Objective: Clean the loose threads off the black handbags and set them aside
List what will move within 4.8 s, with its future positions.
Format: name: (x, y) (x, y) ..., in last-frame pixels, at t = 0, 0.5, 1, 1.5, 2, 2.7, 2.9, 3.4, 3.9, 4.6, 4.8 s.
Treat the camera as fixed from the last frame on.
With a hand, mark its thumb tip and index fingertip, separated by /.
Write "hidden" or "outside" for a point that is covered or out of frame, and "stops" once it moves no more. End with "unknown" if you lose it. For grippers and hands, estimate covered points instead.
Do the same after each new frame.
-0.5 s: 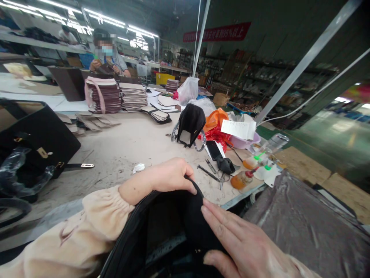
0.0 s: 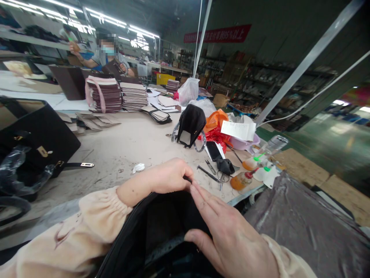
black handbag: (165, 239) (168, 241) (165, 242) (164, 245) (172, 237) (185, 231) (185, 230) (188, 228) (190, 227) (198, 226) (197, 226)
left hand: (190, 188)/(193, 191) (196, 194)/(192, 192) (192, 194)/(191, 194) (191, 199)/(191, 195) (189, 196)/(191, 194) (193, 196)/(190, 193) (191, 194)/(191, 192) (193, 196)/(192, 192) stops
right hand: (189, 235)/(191, 191) (205, 258)/(202, 210) (192, 241)/(193, 193) (225, 249)/(210, 215) (207, 248)/(197, 205) (210, 261)/(202, 213) (205, 251)/(198, 203) (214, 176)/(207, 185) (203, 191)/(199, 192) (209, 206)/(201, 204) (207, 202)/(202, 197)

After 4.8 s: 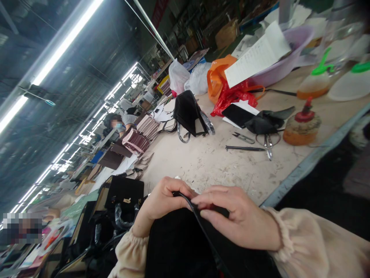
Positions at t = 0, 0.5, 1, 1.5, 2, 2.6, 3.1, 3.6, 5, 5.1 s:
right hand: (206, 211)/(193, 211) (205, 214)/(197, 219) (196, 205)/(202, 213) (197, 199)/(201, 209) (196, 190)/(202, 202) (199, 193)/(203, 204) (194, 200)/(204, 208) (195, 195)/(203, 207) (196, 196)/(193, 204) (198, 195)/(192, 202)

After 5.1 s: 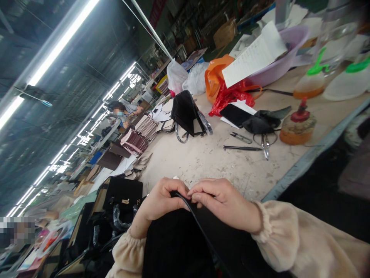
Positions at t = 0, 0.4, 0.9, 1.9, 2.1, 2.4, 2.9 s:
right hand: (194, 196)/(189, 202) (200, 202)/(189, 209) (200, 203)/(189, 208) (200, 205)/(195, 208) (195, 209)/(194, 208) (194, 209)/(193, 211) (195, 212)/(191, 211)

